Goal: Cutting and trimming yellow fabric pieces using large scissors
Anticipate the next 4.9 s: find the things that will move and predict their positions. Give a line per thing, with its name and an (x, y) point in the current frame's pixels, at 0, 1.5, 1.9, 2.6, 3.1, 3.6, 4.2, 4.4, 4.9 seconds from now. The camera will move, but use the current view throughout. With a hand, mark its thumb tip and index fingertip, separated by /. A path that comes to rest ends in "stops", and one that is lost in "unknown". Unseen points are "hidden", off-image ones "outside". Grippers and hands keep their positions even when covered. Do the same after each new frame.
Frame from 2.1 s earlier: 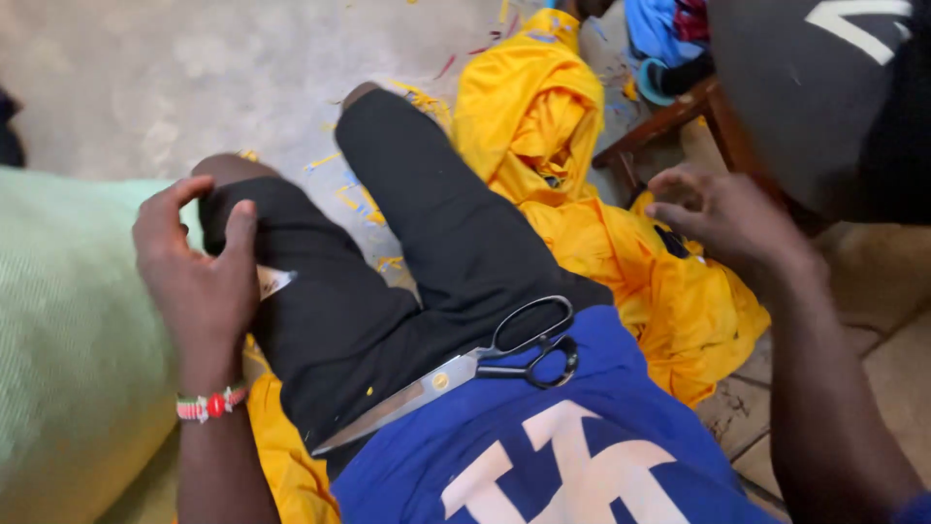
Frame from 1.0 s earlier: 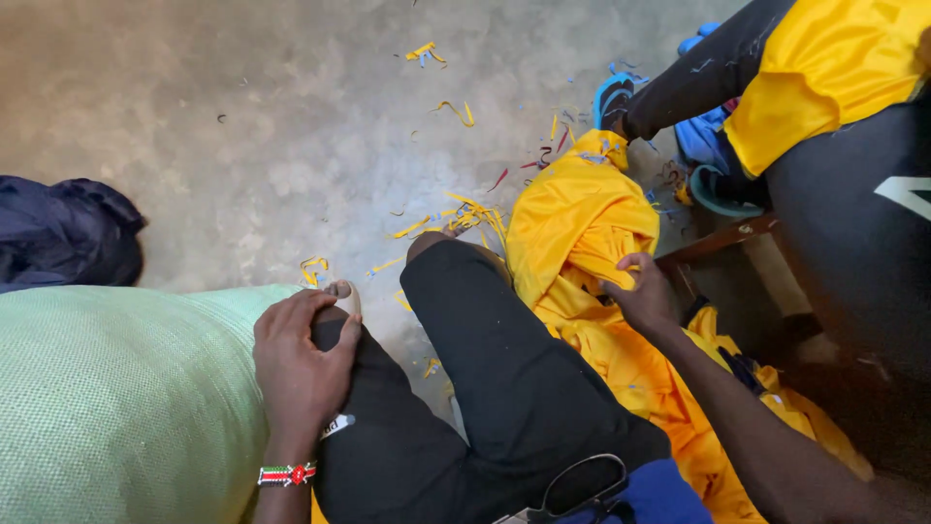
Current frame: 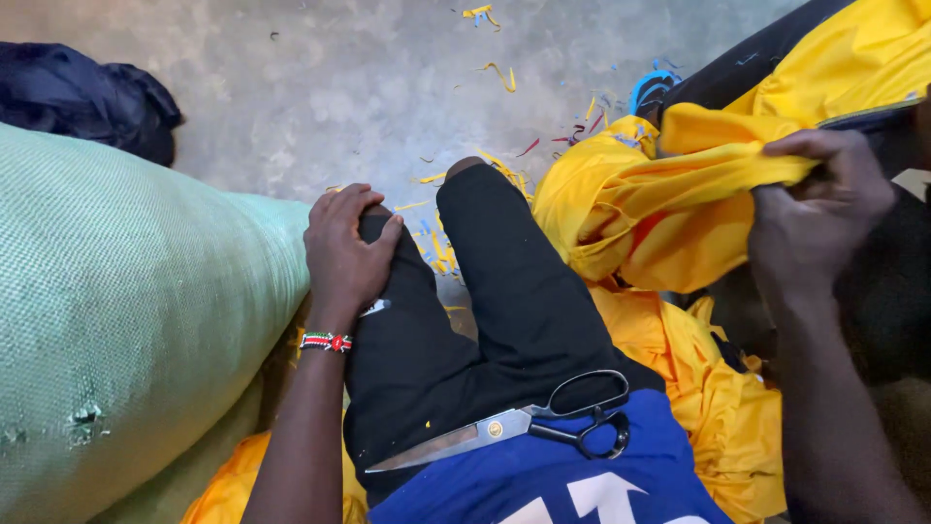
yellow jersey: (662, 196) (391, 328) (383, 356) (382, 348) (409, 326) (428, 313) (393, 335) (409, 339) (407, 340)
left hand: (396, 220)/(381, 200) (176, 333)/(168, 309) (331, 366)/(279, 363) (227, 436)/(223, 417) (280, 422)/(264, 406) (300, 367)/(287, 363) (337, 360)/(305, 341) (318, 371)/(289, 343) (302, 364)/(286, 344)
right hand: (775, 176)/(777, 148) (513, 299)/(507, 257) (415, 347)/(409, 308) (543, 183)/(519, 182) (505, 142)/(501, 135) (464, 179)/(471, 174) (520, 404)/(519, 410) (567, 448)/(552, 434) (566, 447)/(545, 429)

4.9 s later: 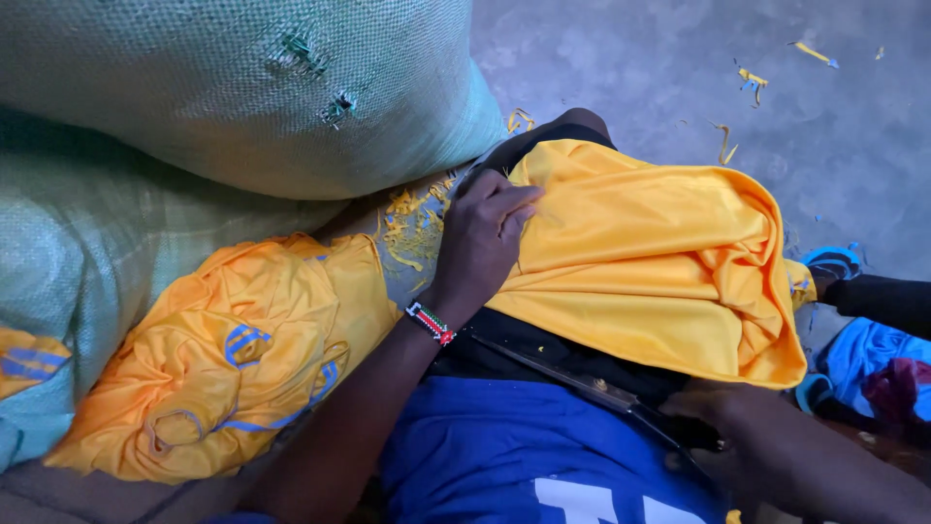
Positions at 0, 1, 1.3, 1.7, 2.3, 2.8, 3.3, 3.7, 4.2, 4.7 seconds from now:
large black-handled scissors: (608, 396) (653, 228) (669, 213) (657, 205) (682, 209) (648, 214) (672, 195) (710, 209) (666, 237) (686, 135)
yellow jersey: (647, 265) (628, 268) (626, 260) (631, 263) (641, 264) (638, 265) (636, 267) (653, 262) (643, 258) (645, 266)
left hand: (525, 212)/(540, 186) (477, 193)/(483, 199) (471, 182)/(478, 188) (473, 172)/(481, 177) (490, 195)/(497, 196) (480, 183)/(484, 189) (439, 177)/(439, 172) (526, 175)/(524, 159) (493, 161)/(501, 171) (525, 223)/(503, 213)
right hand: (674, 455)/(651, 429) (688, 288)/(738, 269) (689, 278)/(749, 253) (703, 257)/(743, 242) (702, 273)/(772, 258) (679, 275)/(736, 248) (699, 259)/(760, 244) (722, 274)/(777, 257) (733, 286)/(740, 278) (702, 197)/(729, 174)

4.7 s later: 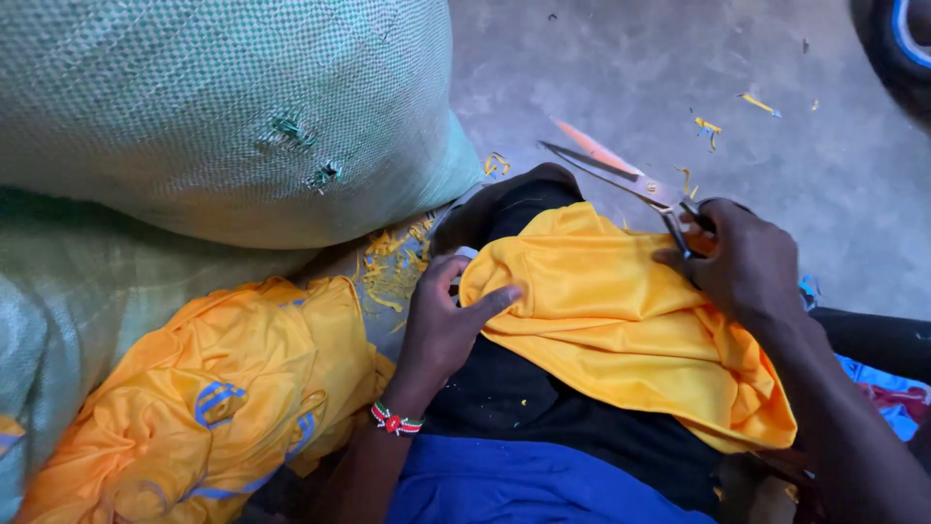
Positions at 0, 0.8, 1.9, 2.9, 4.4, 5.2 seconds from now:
large black-handled scissors: (656, 194) (871, 261) (684, 263) (692, 316) (663, 315) (667, 318)
yellow jersey: (626, 317) (631, 308) (610, 297) (628, 318) stops
left hand: (512, 287)/(490, 276) (431, 242)/(452, 212) (541, 250)/(541, 255) (532, 267)/(537, 272) (499, 280)/(507, 285) (496, 288)/(501, 290)
right hand: (675, 254)/(698, 232) (811, 319)/(833, 308) (682, 321)/(697, 315) (723, 375)/(780, 371) (699, 377)/(752, 368) (691, 383)/(744, 374)

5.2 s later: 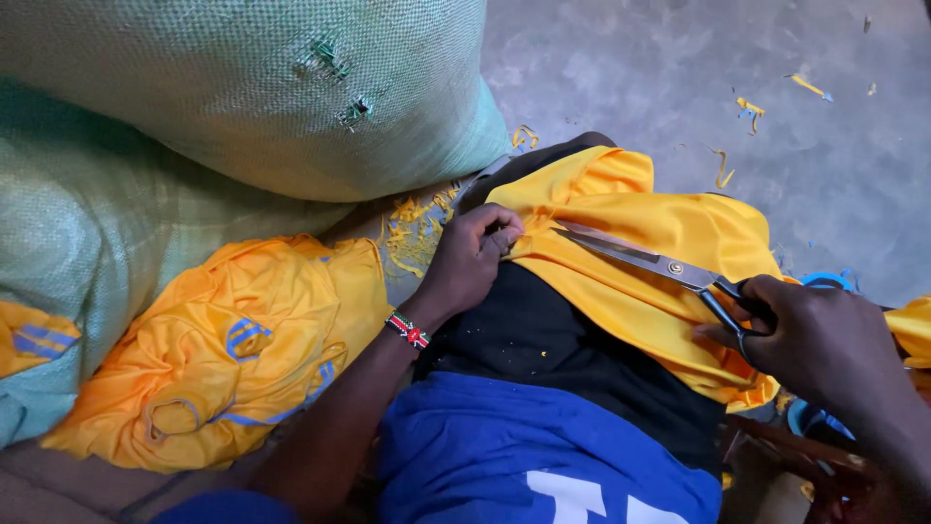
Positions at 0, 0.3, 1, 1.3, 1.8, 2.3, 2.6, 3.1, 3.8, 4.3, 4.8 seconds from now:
large black-handled scissors: (685, 272) (706, 272) (651, 257) (627, 253) (661, 241) (680, 235) (670, 221) (668, 129) outside outside (863, 300)
yellow jersey: (640, 269) (646, 271) (646, 262) (642, 260) (641, 257) (641, 257) (642, 256) (687, 264) (714, 257) (860, 244) (630, 144)
left hand: (515, 228)/(520, 231) (531, 244)/(536, 238) (511, 223)/(512, 230) (508, 222)/(509, 232) (465, 214)/(464, 223) (473, 239)/(460, 215) (497, 232)/(505, 196) (627, 191)/(646, 162) (598, 165)/(629, 134) (654, 39)/(673, 38) unknown
right hand: (705, 335)/(760, 329) (728, 333)/(788, 329) (729, 318)/(736, 283) (706, 312)/(708, 280) (706, 292)/(739, 288) (714, 291)/(758, 297) (676, 281)/(734, 288) (641, 215)/(671, 210) (916, 273)/outside unknown

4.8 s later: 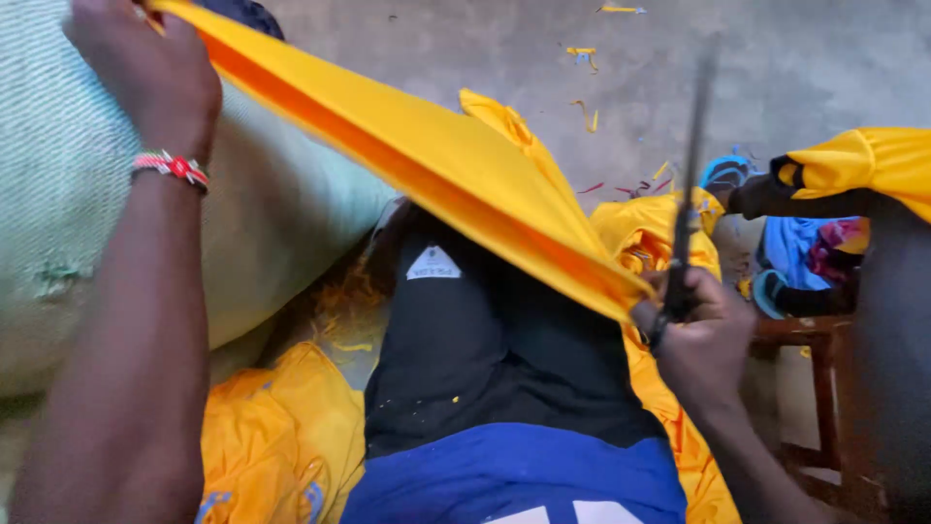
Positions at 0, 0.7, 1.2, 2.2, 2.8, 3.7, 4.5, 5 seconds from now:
large black-handled scissors: (684, 233) (608, 271) (594, 280) (655, 351) (636, 343) (605, 334) (615, 332) (612, 335)
yellow jersey: (451, 175) (480, 242) (483, 237) (488, 235) stops
right hand: (647, 303)/(661, 289) (601, 349)/(607, 329) (574, 351)/(600, 336) (663, 428)/(722, 408) (647, 424)/(702, 398) (615, 417)/(664, 384) (627, 414)/(680, 384) (622, 421)/(676, 385)

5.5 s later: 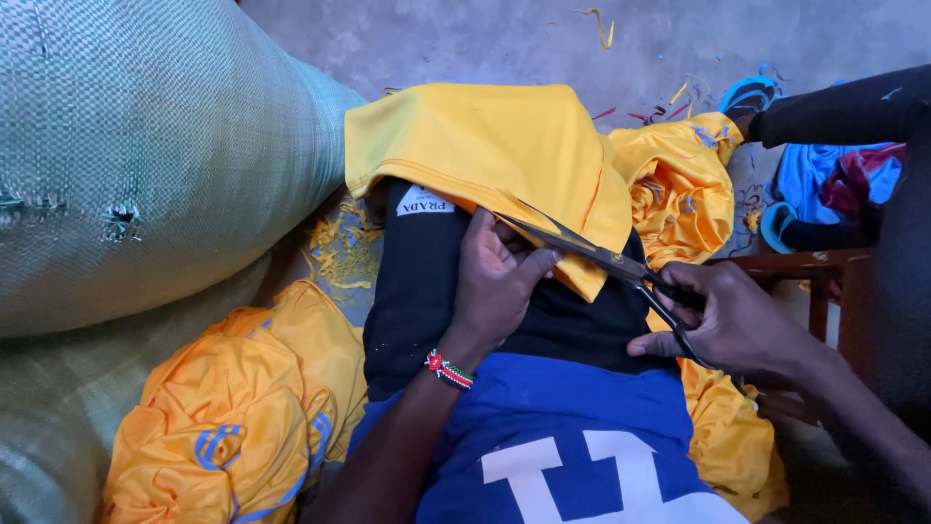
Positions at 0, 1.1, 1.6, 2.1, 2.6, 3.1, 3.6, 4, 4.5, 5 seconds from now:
large black-handled scissors: (623, 266) (618, 263) (622, 265) (612, 256) (605, 253) (611, 251) (601, 243) (594, 236) stops
yellow jersey: (498, 160) (498, 159) (498, 159) (497, 158) (493, 159) (490, 158) (491, 150) (480, 147) stops
left hand: (560, 249)/(527, 203) (561, 246)/(523, 191) (562, 248)/(526, 195) (562, 250)/(513, 184) (561, 248)/(512, 181) (548, 229)/(527, 195) (533, 220)/(503, 172) (531, 214)/(500, 173) (517, 201)/(501, 167) (513, 201)/(495, 176)
right hand: (628, 352)/(689, 315) (629, 350)/(693, 308) (630, 354)/(699, 306) (618, 345)/(683, 304) (616, 339)/(684, 295) (620, 335)/(687, 294) (606, 338)/(670, 289) (603, 322)/(668, 282) stops

